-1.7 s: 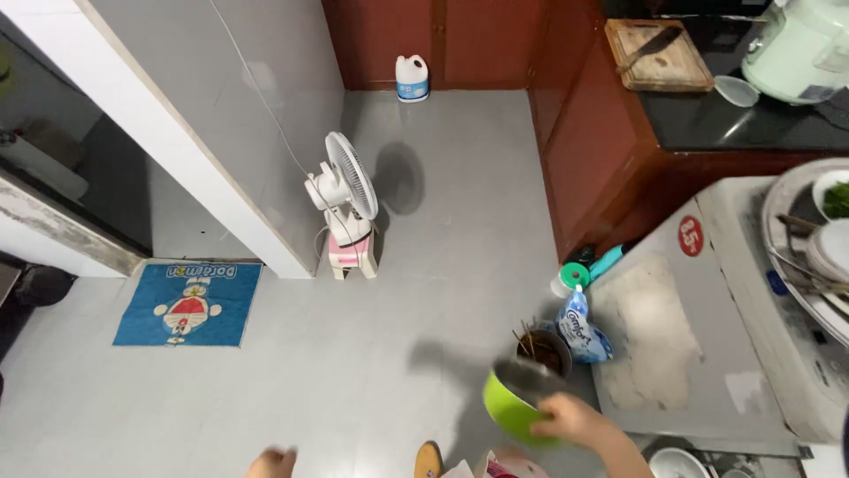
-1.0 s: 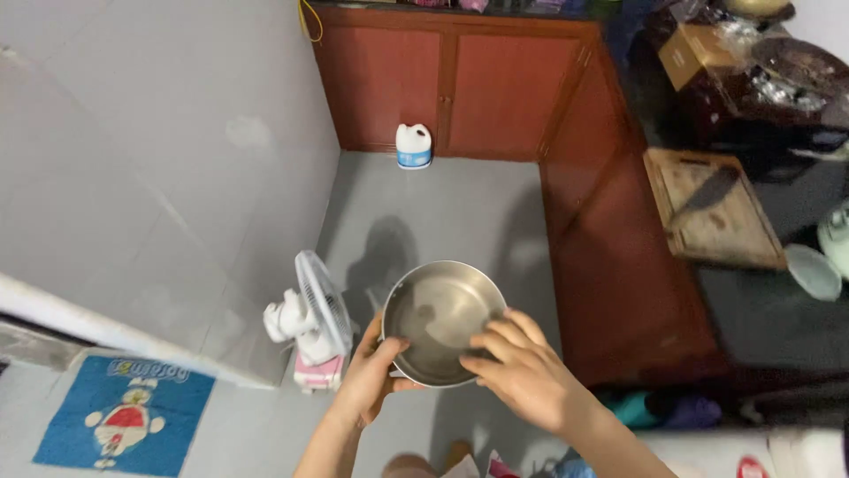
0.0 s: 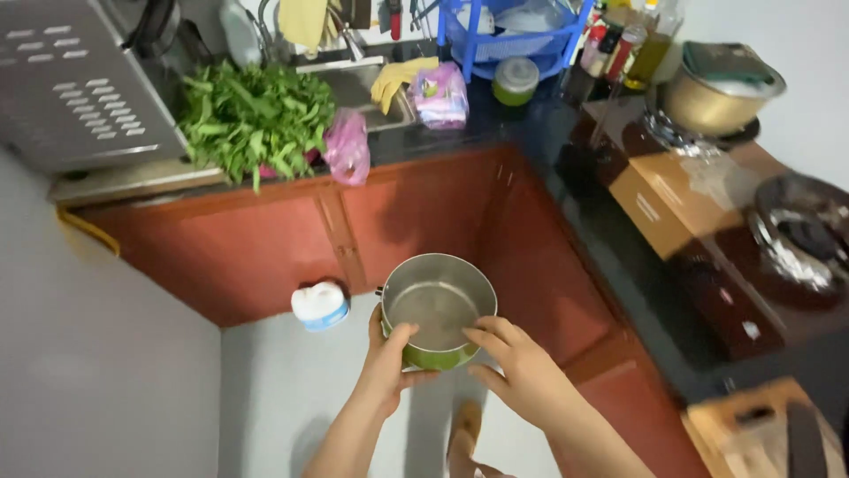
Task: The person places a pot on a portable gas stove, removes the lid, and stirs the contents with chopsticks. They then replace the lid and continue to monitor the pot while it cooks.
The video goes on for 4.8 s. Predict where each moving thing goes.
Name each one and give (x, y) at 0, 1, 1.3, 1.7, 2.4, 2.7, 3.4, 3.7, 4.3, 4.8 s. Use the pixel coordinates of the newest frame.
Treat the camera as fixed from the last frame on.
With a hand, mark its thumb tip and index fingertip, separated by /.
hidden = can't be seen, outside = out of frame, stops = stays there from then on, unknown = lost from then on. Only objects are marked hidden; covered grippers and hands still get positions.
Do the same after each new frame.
green metal pot: (439, 311) (443, 38) (488, 34) (536, 63) (536, 54) (537, 56) (636, 5) stops
left hand: (411, 325)/(384, 305) (429, 32)/(411, 45) (479, 19)/(450, 27) (485, 38)/(473, 33) (461, 44)/(451, 43) (450, 50)/(451, 58) (451, 45)/(436, 22) (466, 51)/(450, 26) (522, 58)/(519, 51) (572, 71)/(575, 61)
right hand: (471, 373)/(464, 337) (473, 37)/(465, 52) (505, 26)/(503, 41) (550, 41)/(547, 56) (547, 36)/(548, 51) (549, 34)/(558, 49) (470, 57)/(464, 45) (482, 64)/(478, 48) (578, 91)/(586, 92) (637, 106)/(641, 108)

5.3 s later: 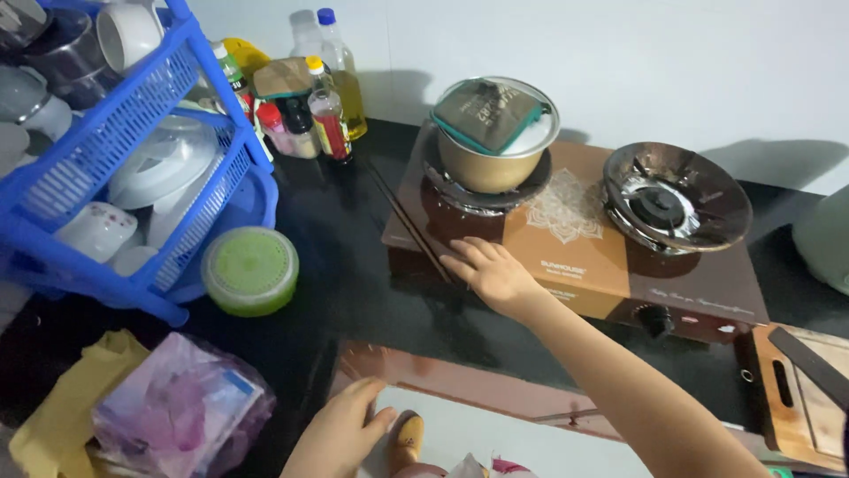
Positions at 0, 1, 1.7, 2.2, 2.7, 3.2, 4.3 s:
pair of long wooden chopsticks: (409, 223) outside (794, 253) (794, 245) (683, 117) (661, 117) (659, 130)
silver pot lid: (497, 117) (497, 117) (572, 117) (577, 108) (406, 117) (388, 211) (408, 227)
brown pot holder with teal trim: (488, 114) (488, 114) (588, 117) (578, 102) (426, 172) (412, 256) (427, 277)
left hand: (393, 413)/(380, 384) (583, 172)/(574, 169) (567, 118)/(550, 105) (547, 114)/(530, 106) (402, 123)/(413, 121) (374, 212)/(392, 209) (390, 236)/(410, 232)
right hand: (471, 278)/(449, 257) outside outside outside (780, 61)/(757, 75) (676, 98)/(670, 102) (687, 109)/(681, 115)

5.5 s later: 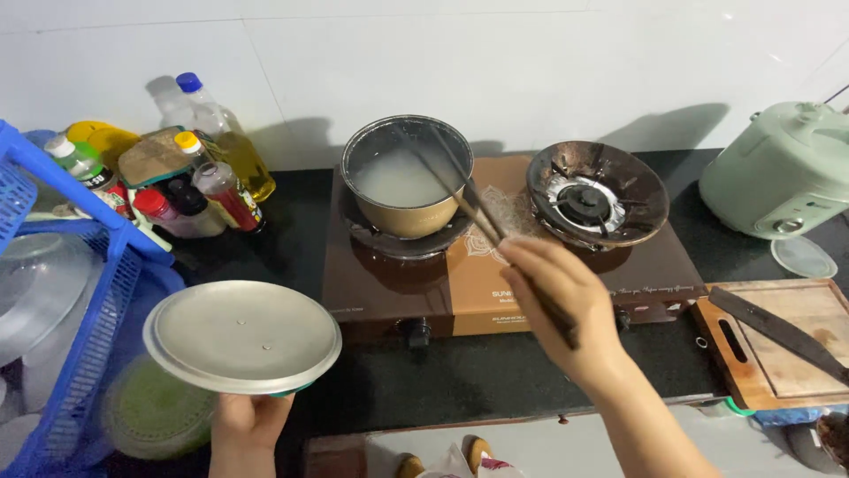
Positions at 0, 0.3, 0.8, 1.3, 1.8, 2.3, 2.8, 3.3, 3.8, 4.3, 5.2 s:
pair of long wooden chopsticks: (492, 234) (493, 251) (493, 260) (516, 249) (586, 239) (597, 236) (590, 243) (591, 245) (594, 242) (590, 241) (600, 266)
silver pot lid: (243, 336) (247, 330) (255, 329) (255, 317) (352, 166) (349, 159) (354, 166) (361, 166) (451, 182) stops
brown pot holder with teal trim: (276, 392) (282, 390) (290, 392) (280, 375) (354, 157) (358, 151) (366, 160) (375, 166) (331, 142) (139, 327) (186, 414)
left hand: (231, 345)/(259, 327) (238, 344)/(257, 328) (244, 342)/(256, 324) (242, 339)/(251, 332) (346, 165)/(325, 166) (346, 163)/(327, 162) (349, 166)/(331, 158) (356, 164)/(345, 168) (318, 130)/(312, 136) (125, 326)/(111, 339) (361, 400)/(350, 387)
right hand: (507, 277)/(505, 247) (506, 294)/(506, 267) (508, 303)/(508, 276) (559, 296)/(553, 270) (659, 290)/(637, 275) (670, 285)/(649, 273) (664, 292)/(642, 280) (667, 291)/(644, 280) (671, 291)/(648, 279) (669, 289)/(646, 277) (674, 321)/(647, 299)

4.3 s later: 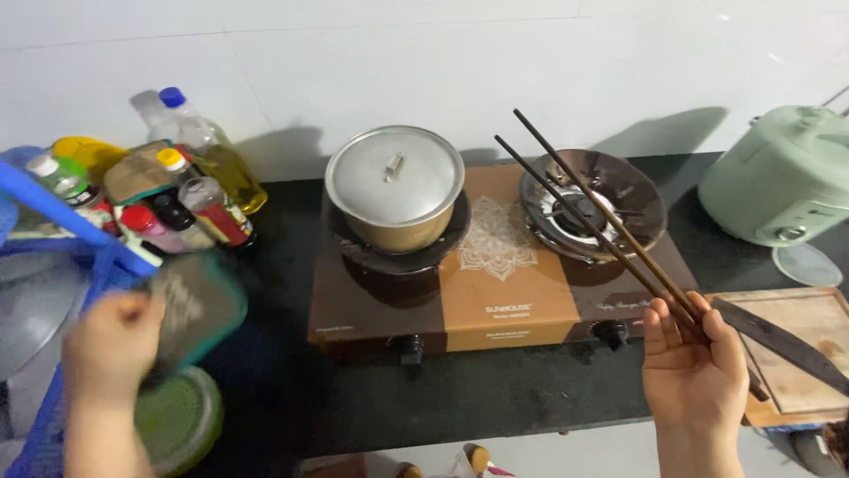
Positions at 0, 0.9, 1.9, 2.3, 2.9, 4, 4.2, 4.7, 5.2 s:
pair of long wooden chopsticks: (633, 258) (644, 286) (629, 326) (638, 332) (650, 341) (638, 336) stops
brown pot holder with teal trim: (186, 313) (244, 431) stops
left hand: (166, 300)/(152, 312) (380, 394)/(370, 380) (398, 464)/(385, 444) (397, 460)/(383, 439) (395, 458)/(381, 436) (398, 456)/(384, 430) (399, 457)/(384, 422) (406, 453)/(380, 409) (402, 462)/(385, 433)
right hand: (716, 317)/(691, 301) (724, 353)/(694, 326) (657, 382)/(658, 354) (659, 378)/(660, 352) (693, 387)/(680, 361) (690, 385)/(672, 356) (692, 384)/(674, 354) (692, 383)/(674, 353) (702, 384)/(679, 354)

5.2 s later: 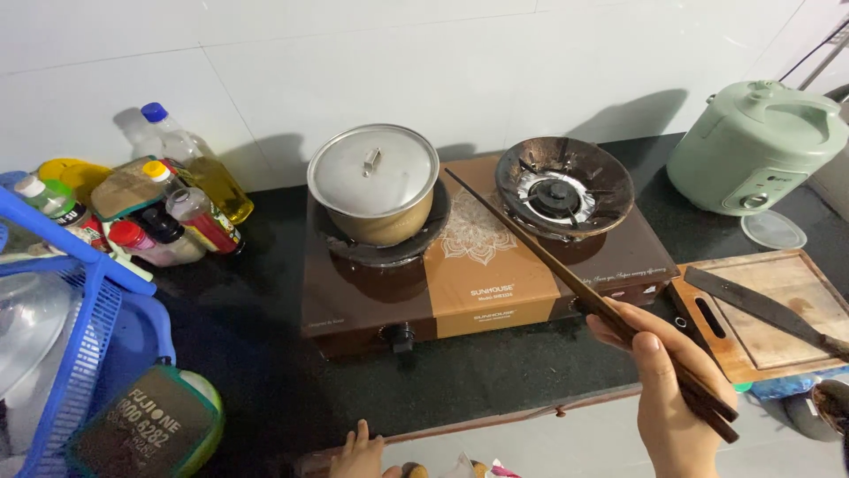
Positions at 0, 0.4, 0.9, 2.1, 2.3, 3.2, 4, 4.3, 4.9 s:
left hand: (398, 470)/(380, 444) (398, 466)/(379, 441) (399, 469)/(378, 444) (394, 468)/(376, 438) (396, 466)/(378, 437) (402, 462)/(384, 434) (403, 454)/(383, 427) stops
right hand: (644, 329)/(623, 306) (643, 331)/(625, 309) (640, 334)/(621, 311) (645, 337)/(630, 314) (648, 339)/(631, 313) (650, 333)/(631, 310) stops

